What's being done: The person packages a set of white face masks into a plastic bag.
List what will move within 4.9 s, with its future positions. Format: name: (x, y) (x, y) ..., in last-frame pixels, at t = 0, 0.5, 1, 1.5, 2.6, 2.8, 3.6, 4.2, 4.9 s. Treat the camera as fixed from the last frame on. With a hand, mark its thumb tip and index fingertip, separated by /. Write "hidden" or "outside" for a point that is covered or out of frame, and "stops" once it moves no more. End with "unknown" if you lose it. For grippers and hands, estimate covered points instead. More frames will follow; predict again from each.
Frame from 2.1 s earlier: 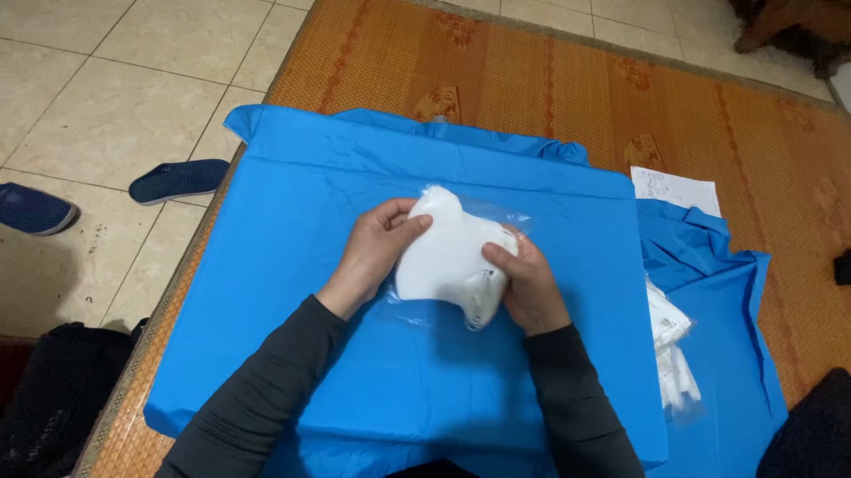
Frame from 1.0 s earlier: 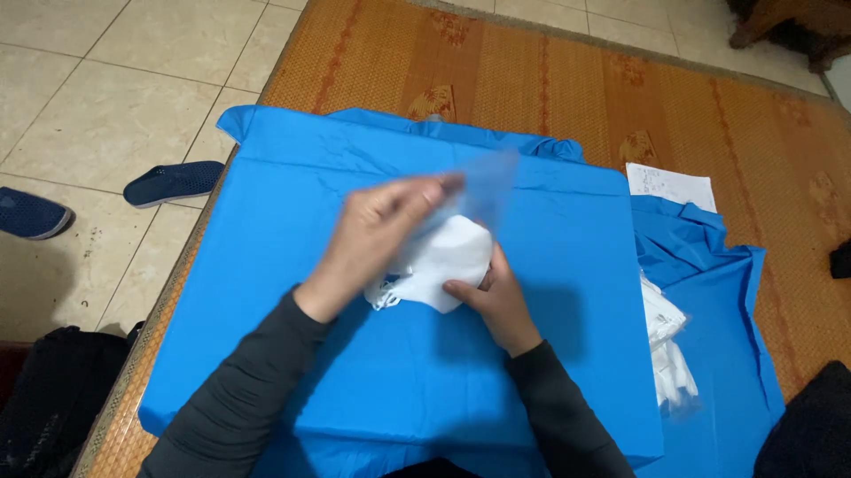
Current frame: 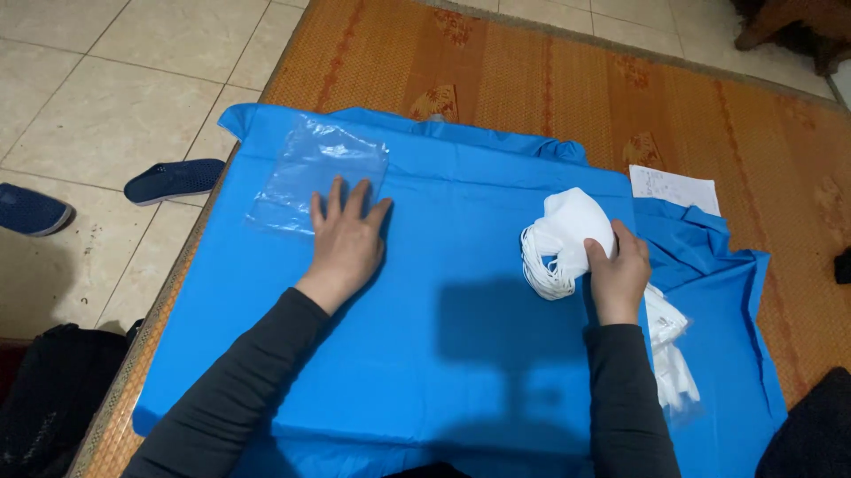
white face mask: hidden hidden hidden hidden (589, 226) (547, 222) (467, 237) stops
left hand: (376, 240)/(388, 200) (416, 248)/(435, 222) (416, 241)/(431, 227) (418, 243)/(431, 230) (423, 245)/(433, 230) (433, 242)/(430, 204) (413, 239)/(420, 223) (416, 236)/(412, 222) (413, 236)/(409, 220)
right hand: (588, 242)/(617, 220) (598, 241)/(621, 228) (600, 244)/(636, 222) (599, 246)/(634, 225) (622, 235)/(632, 230) (588, 237)/(592, 231) (500, 247)/(495, 231) (501, 254)/(492, 235) (595, 235)/(606, 212)

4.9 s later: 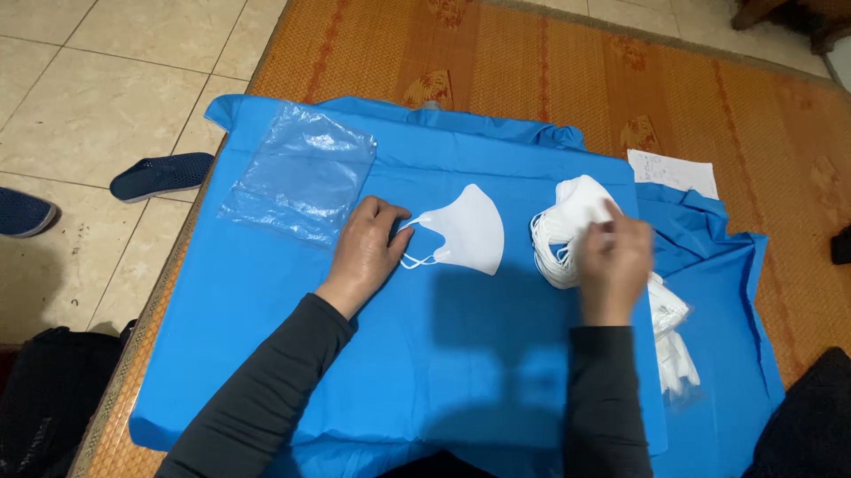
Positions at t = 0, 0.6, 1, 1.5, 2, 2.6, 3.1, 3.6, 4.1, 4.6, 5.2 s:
white face mask: hidden hidden (587, 216) (511, 217) (470, 230) stops
white face mask: hidden hidden hidden hidden hidden hidden hidden hidden hidden (589, 217) (572, 216)
left hand: (410, 232)/(405, 217) (406, 233)/(409, 219) (407, 234)/(409, 219) (433, 245)/(423, 187) (412, 229)/(417, 211) (406, 229)/(411, 216) (410, 226)/(406, 202) (408, 228)/(406, 204) (407, 228)/(407, 205) (408, 229)/(407, 205) (420, 232)/(415, 202)
right hand: (592, 227)/(603, 204) (594, 240)/(631, 220) (599, 239)/(629, 219) (558, 231)/(560, 223) (500, 242)/(504, 215) (494, 245)/(492, 226) (598, 242)/(637, 219) (592, 241)/(634, 217) (594, 243)/(634, 215) (596, 242)/(628, 221) (620, 228)/(624, 226)

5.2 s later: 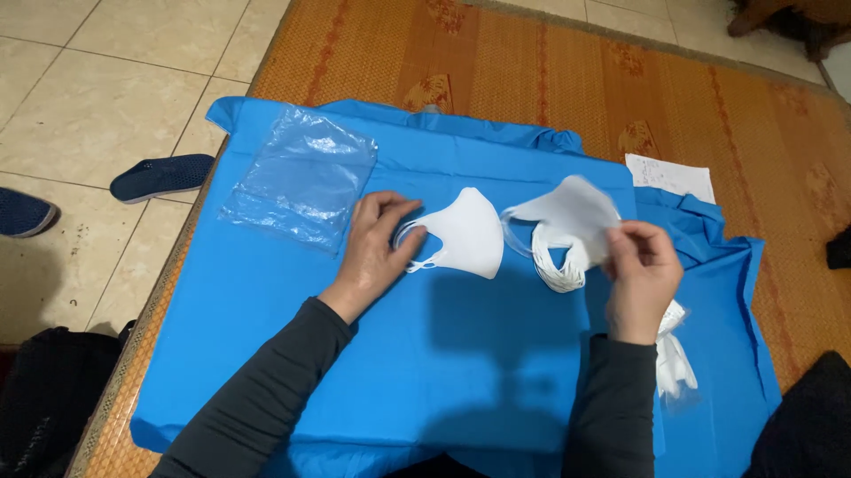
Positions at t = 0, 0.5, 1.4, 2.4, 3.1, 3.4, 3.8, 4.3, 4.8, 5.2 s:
white face mask: (572, 216) (474, 226) (467, 232) (467, 232) (467, 232) (467, 232) hidden hidden hidden hidden
white face mask: hidden hidden hidden hidden (591, 220) (576, 215) (491, 225) (470, 232) stops
left hand: (421, 232)/(416, 202) (415, 223)/(418, 196) (415, 233)/(410, 209) (412, 228)/(409, 210) (411, 229)/(409, 208) (419, 230)/(414, 206) (443, 246)/(436, 197) (412, 230)/(416, 209) (407, 235)/(417, 216) (415, 232)/(412, 211)
right hand: (620, 229)/(624, 228) (507, 242)/(518, 214) (527, 235)/(524, 217) (595, 245)/(631, 230) (596, 247)/(628, 220) (618, 227)/(624, 224) (529, 243)/(534, 220) (498, 245)/(500, 219) (493, 249)/(489, 230) (587, 230)/(593, 212)

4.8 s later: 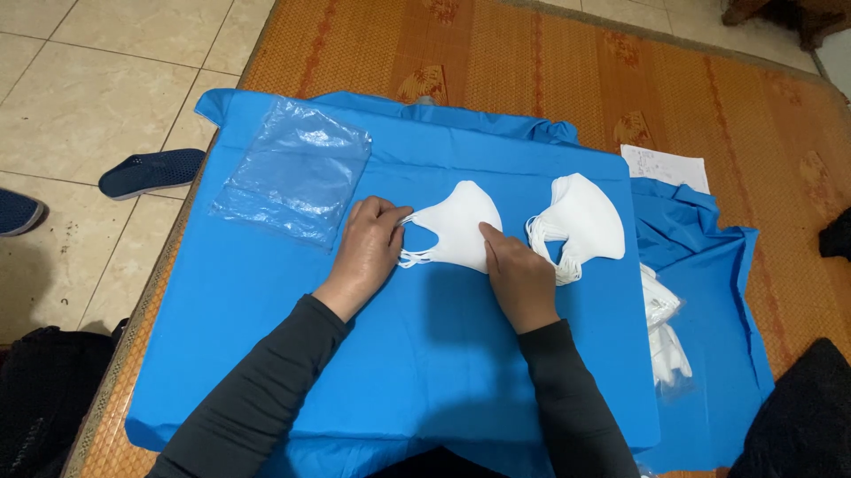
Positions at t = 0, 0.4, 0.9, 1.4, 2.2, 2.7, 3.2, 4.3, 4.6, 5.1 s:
white face mask: hidden hidden hidden (583, 213) (492, 228) (467, 221) (464, 227) stops
left hand: (401, 229)/(410, 211) (409, 227)/(406, 206) (410, 223)/(405, 204) (410, 224)/(405, 204) (445, 253)/(442, 201) (422, 232)/(418, 188) (411, 224)/(409, 198) stops
right hand: (488, 243)/(484, 224) (582, 222)/(588, 204) (593, 240)/(627, 225) (592, 237)/(618, 231) (536, 233)/(545, 221) (503, 246)/(498, 225) (501, 245)/(494, 224) (599, 230)/(613, 207) (593, 237)/(623, 220) (593, 238)/(611, 227)

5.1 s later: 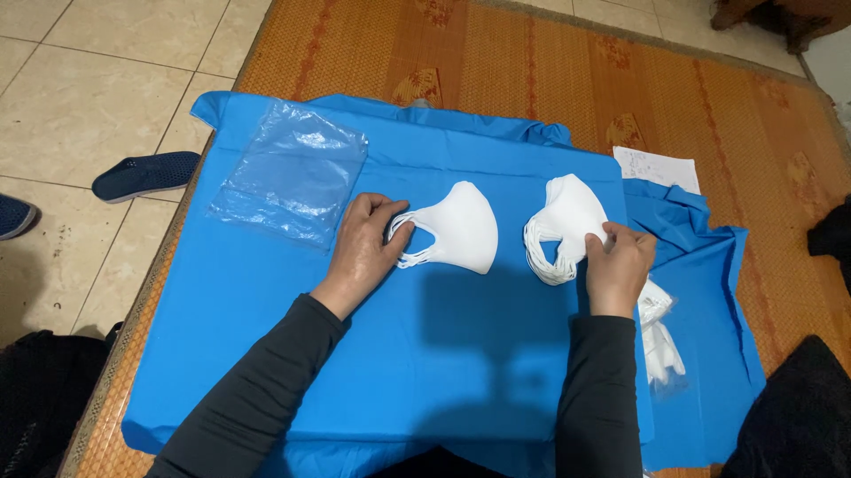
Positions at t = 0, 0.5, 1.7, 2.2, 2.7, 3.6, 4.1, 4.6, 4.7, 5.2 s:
white face mask: hidden (575, 217) (577, 215) (520, 232) (464, 226) stops
white face mask: hidden hidden hidden hidden hidden hidden hidden (577, 216) (576, 216) (528, 224)
left hand: (409, 226)/(403, 204) (408, 229)/(404, 205) (409, 232)/(405, 206) (452, 269)/(437, 195) (407, 223)/(408, 197) (412, 225)/(403, 203) (409, 217)/(403, 203) (409, 217)/(403, 203) (409, 217)/(402, 203) (440, 255)/(429, 196)
right hand: (588, 240)/(606, 229) (587, 240)/(596, 238) (602, 237)/(611, 223) (569, 238)/(569, 233) (495, 245)/(500, 216) (574, 227)/(580, 209) (587, 241)/(616, 223) (587, 240)/(612, 223) (591, 238)/(612, 225) (567, 236)/(576, 228)

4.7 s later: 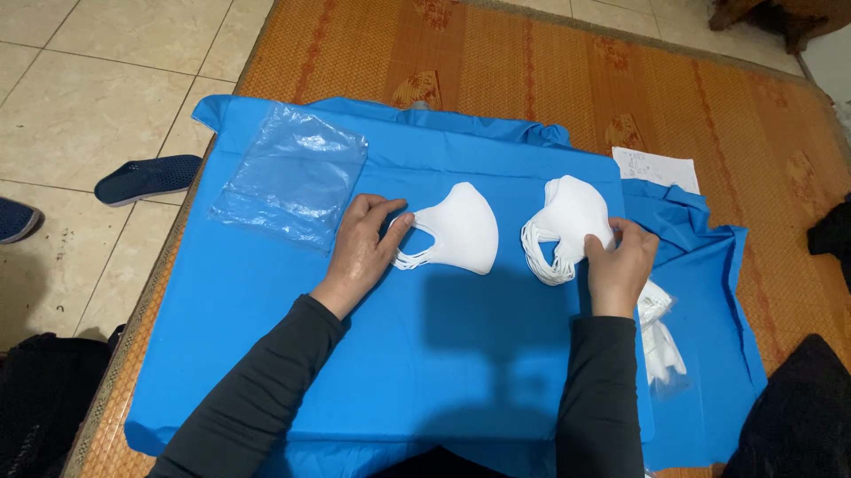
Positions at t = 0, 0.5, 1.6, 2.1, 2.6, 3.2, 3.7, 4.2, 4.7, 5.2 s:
white face mask: (576, 216) (527, 224) (460, 230) (460, 230) (460, 230) (460, 230) (460, 230) hidden hidden hidden
white face mask: hidden hidden hidden hidden hidden (571, 217) (567, 211) (477, 221) (460, 230) (457, 231)
left hand: (409, 218)/(402, 204) (440, 255)/(429, 197) (404, 233)/(409, 212) (414, 229)/(401, 202) (413, 225)/(400, 202) (411, 228)/(401, 203) (428, 241)/(422, 208) (416, 228)/(419, 197) (405, 233)/(406, 208) (404, 236)/(406, 212)
right hand: (590, 239)/(611, 225) (566, 236)/(575, 229) (484, 246)/(482, 230) (563, 227)/(570, 210) (581, 243)/(612, 223) (582, 242)/(599, 226) (584, 244)/(596, 204) (507, 243)/(508, 213) (485, 244)/(487, 220) (486, 244)/(482, 226)

